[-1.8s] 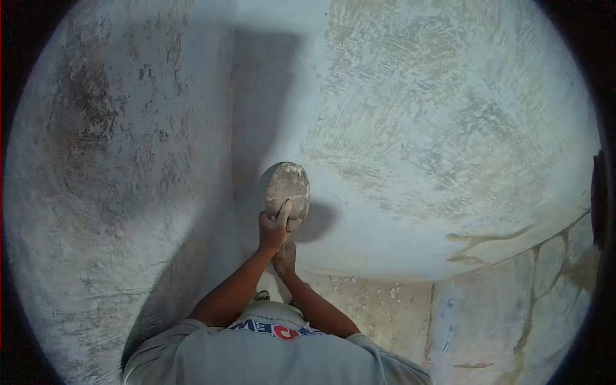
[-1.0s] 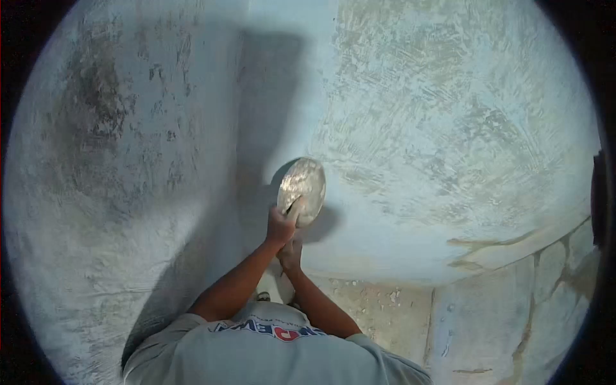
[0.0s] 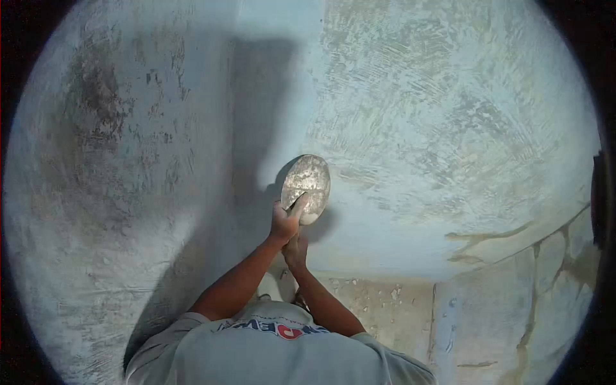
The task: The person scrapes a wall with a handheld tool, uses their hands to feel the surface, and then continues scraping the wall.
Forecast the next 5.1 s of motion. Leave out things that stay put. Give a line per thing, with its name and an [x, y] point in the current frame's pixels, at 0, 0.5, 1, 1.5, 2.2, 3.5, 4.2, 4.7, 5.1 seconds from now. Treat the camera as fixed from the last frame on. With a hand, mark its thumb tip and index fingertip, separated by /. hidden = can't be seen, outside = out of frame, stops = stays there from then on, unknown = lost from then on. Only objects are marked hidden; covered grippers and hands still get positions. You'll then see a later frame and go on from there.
oval metal trowel: [305, 192] [299, 208] [303, 194] [294, 250] [330, 338] [331, 343] [365, 334] [423, 254] [495, 168]
left hand: [304, 204]/[297, 202] [299, 214]/[296, 210] [300, 202]/[297, 198] [301, 259]/[299, 258] [321, 314]/[322, 316] [319, 320]/[318, 325] [359, 323]/[357, 323] [415, 280]/[405, 274] [391, 118]/[392, 97]
right hand: [287, 233]/[284, 244] [289, 241]/[283, 252] [290, 231]/[286, 243] [295, 281]/[296, 290] [334, 360]/[339, 359] [348, 363]/[348, 358] [365, 362]/[366, 354] [408, 299]/[415, 284] [472, 215]/[482, 202]

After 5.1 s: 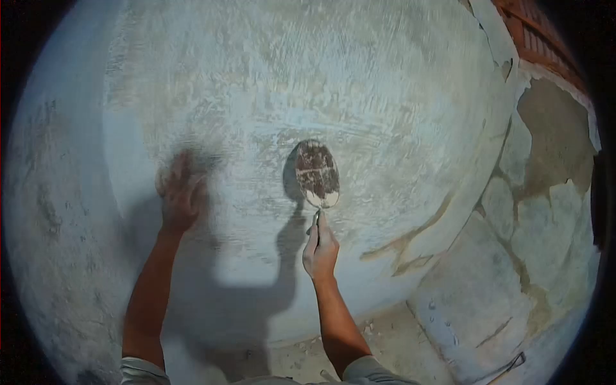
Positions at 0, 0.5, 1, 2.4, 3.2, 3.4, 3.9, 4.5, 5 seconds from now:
oval metal trowel: [318, 177] [312, 160] [310, 165] [303, 167] [299, 155] [299, 157] [293, 158] [296, 142] [288, 164]
left hand: [202, 189]/[198, 175] [199, 190]/[198, 172] [196, 191]/[197, 178] [194, 192]/[198, 181] [196, 193]/[201, 182] [197, 194]/[202, 182] [199, 194]/[203, 181] [199, 197]/[203, 182] [182, 194]/[186, 177]
right hand: [317, 228]/[323, 212] [311, 213]/[316, 197] [302, 219]/[310, 205] [298, 218]/[305, 205] [298, 207]/[305, 192] [298, 212]/[305, 196] [291, 212]/[299, 195] [299, 202]/[306, 181] [291, 217]/[298, 199]

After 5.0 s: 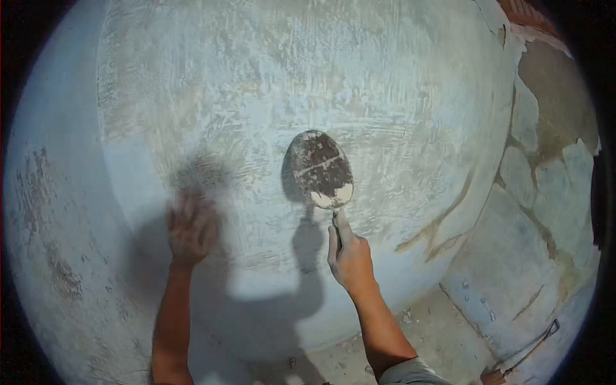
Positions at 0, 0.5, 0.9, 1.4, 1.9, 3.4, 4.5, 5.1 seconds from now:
oval metal trowel: [322, 172] [300, 162] [300, 150] [301, 140] [307, 164] [290, 170] [260, 131] [272, 175]
left hand: [209, 222]/[210, 203] [190, 212]/[185, 192] [192, 212]/[187, 191] [192, 212]/[188, 192] [193, 214]/[188, 195] [197, 215]/[191, 194] stops
right hand: [335, 228]/[339, 208] [311, 221]/[315, 200] [317, 208]/[319, 188] [319, 200]/[320, 182] [322, 218]/[322, 200] [307, 223]/[312, 202] [282, 190]/[285, 163] [289, 224]/[293, 201]

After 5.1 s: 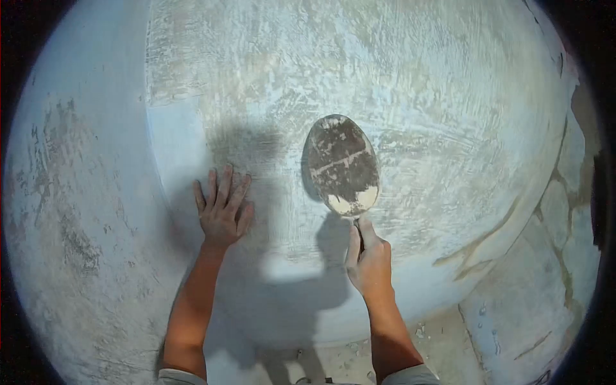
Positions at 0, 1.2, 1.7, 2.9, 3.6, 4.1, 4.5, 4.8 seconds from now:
oval metal trowel: [344, 168] [320, 226] [338, 281] [353, 203] [354, 187] [331, 221] [324, 231] [320, 224]
left hand: [247, 200]/[245, 177] [248, 204]/[246, 179] [338, 169]/[354, 136] [230, 114]/[232, 74] [232, 168]/[226, 139] stops
right hand: [353, 225]/[361, 201] [331, 272]/[332, 265] [346, 323]/[341, 318] [356, 258]/[354, 250] [350, 247]/[356, 228] [327, 274]/[331, 261] [326, 282]/[329, 269] [320, 279]/[325, 266]

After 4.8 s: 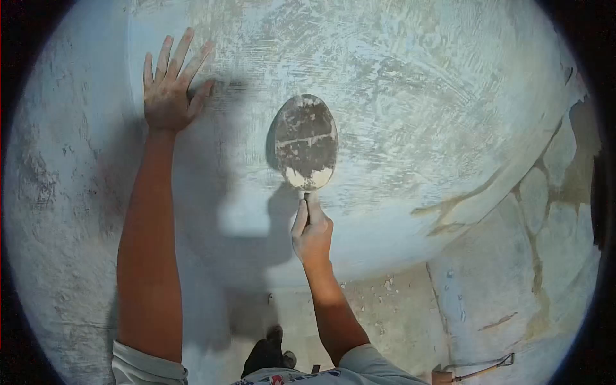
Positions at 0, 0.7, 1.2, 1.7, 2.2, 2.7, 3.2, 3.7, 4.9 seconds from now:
oval metal trowel: [306, 145] [308, 148] [297, 152] [304, 180] [311, 168] [318, 168] [315, 175] [321, 160] [342, 168]
right hand: [303, 207]/[309, 194] [307, 206]/[310, 194] [302, 207]/[305, 196] [305, 226]/[307, 216] [305, 217]/[305, 211] [315, 217]/[316, 205] [313, 223]/[315, 211] [322, 213]/[324, 200] [337, 217]/[337, 209]

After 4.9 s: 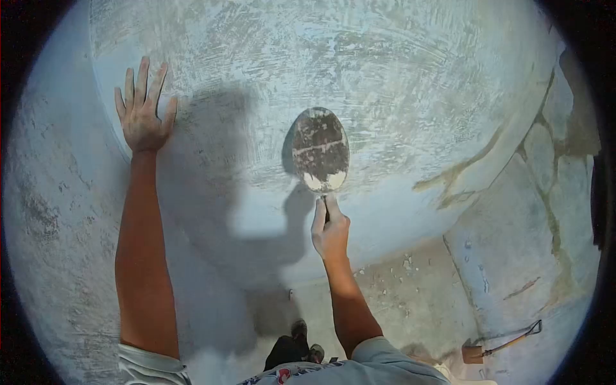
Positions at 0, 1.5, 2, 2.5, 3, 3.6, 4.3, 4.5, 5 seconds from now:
oval metal trowel: [321, 153] [326, 77] [327, 82] [317, 76] [320, 89] [344, 42] [354, 32] [359, 62] [361, 56]
right hand: [323, 203]/[324, 195] [330, 137]/[341, 126] [333, 142]/[342, 135] [325, 135]/[334, 125] [325, 143]/[334, 135] [342, 97]/[346, 94] [362, 87]/[366, 82] [367, 117]/[369, 115] [367, 107]/[370, 107]

